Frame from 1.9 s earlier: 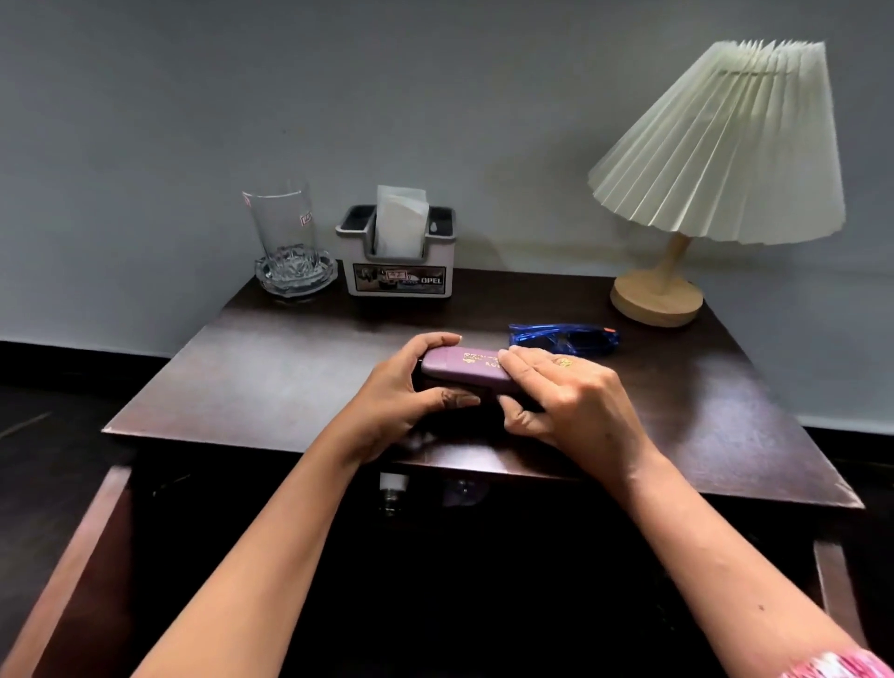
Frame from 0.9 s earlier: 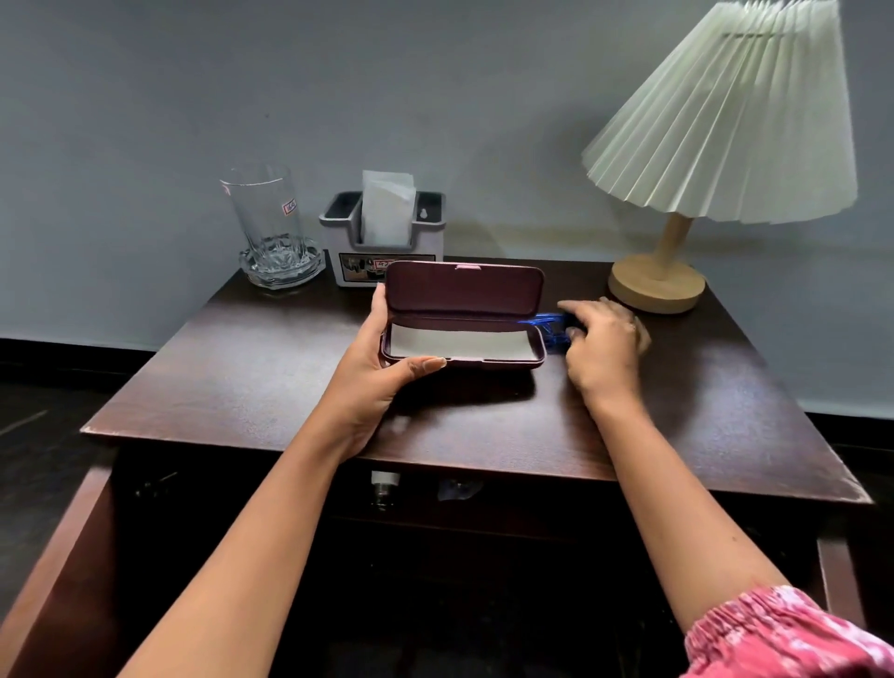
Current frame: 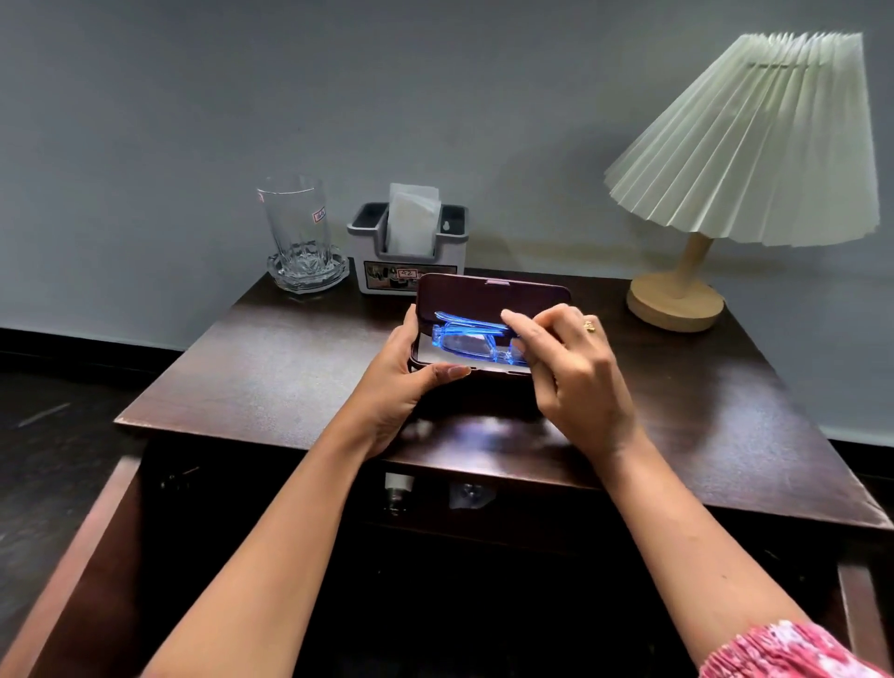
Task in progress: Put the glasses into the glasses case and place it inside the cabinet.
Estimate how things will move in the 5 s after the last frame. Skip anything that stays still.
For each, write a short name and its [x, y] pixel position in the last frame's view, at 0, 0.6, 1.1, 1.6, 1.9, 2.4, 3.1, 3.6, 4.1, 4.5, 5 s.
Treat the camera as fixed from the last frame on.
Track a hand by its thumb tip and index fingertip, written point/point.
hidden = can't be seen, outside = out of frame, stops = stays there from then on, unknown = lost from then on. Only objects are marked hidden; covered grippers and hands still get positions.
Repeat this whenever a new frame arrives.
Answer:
purple glasses case: [489, 327] [494, 331] [495, 333] [497, 329] [493, 333] [491, 339] [488, 343] [487, 359] [493, 398] [488, 543] [509, 606]
left hand: [476, 373]/[458, 305] [473, 376]/[466, 308] [468, 367]/[445, 289] [470, 358]/[429, 275] [462, 352]/[420, 297] [459, 352]/[434, 315] [442, 333]/[435, 314] [433, 325]/[414, 314] [456, 354]/[442, 332] [465, 501]/[444, 431] [487, 588]/[475, 536]
right hand: [527, 334]/[512, 306] [519, 345]/[498, 317] [586, 297]/[597, 280] [586, 288]/[551, 283] [568, 300]/[546, 301] [543, 325]/[526, 302] [529, 341]/[514, 317] [520, 343]/[509, 312] [491, 392]/[490, 343] [490, 547]/[504, 470] [516, 595]/[525, 554]

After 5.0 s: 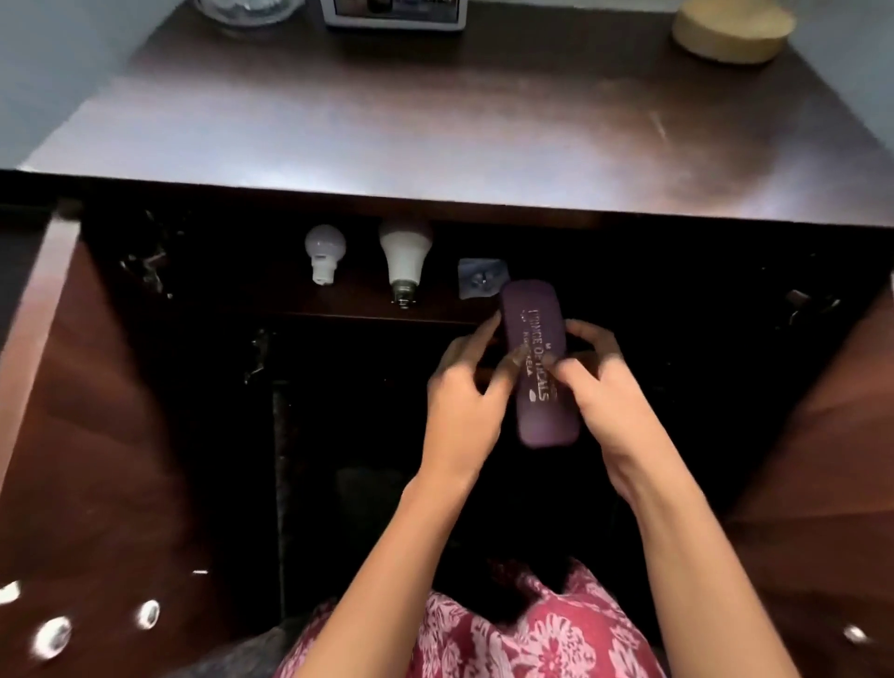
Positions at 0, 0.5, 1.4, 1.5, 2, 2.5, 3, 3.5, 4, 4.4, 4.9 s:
purple glasses case: [539, 363] [549, 307] [552, 288] [555, 290] [555, 290] [555, 290] [555, 290] [555, 290] hidden hidden hidden
left wooden cabinet door: [98, 482] [98, 482] [98, 482] [98, 482] [98, 482] [98, 482] [143, 492] [229, 448] [275, 388] [310, 347] [307, 330]
right wooden cabinet door: [827, 503] [827, 503] [827, 503] [827, 503] [827, 503] [768, 499] [735, 491] [706, 458] [687, 411] [661, 362] [654, 342]
left hand: [519, 347]/[502, 304] [565, 350]/[534, 276] [551, 307]/[526, 250] [555, 314]/[530, 258] [580, 379]/[573, 319] [397, 470]/[398, 391] [111, 523]/[17, 412] [284, 451]/[229, 377] [483, 348]/[398, 241] [468, 280]/[450, 171] [470, 256]/[471, 174]
right hand: [546, 353]/[554, 316] [560, 294]/[565, 276] [573, 266]/[586, 265] [581, 286]/[588, 274] [751, 367]/[707, 335] [858, 496]/[805, 480] [735, 470]/[699, 475] [637, 433]/[608, 466] [512, 355]/[534, 224] [481, 223]/[502, 117] [490, 189]/[493, 169]

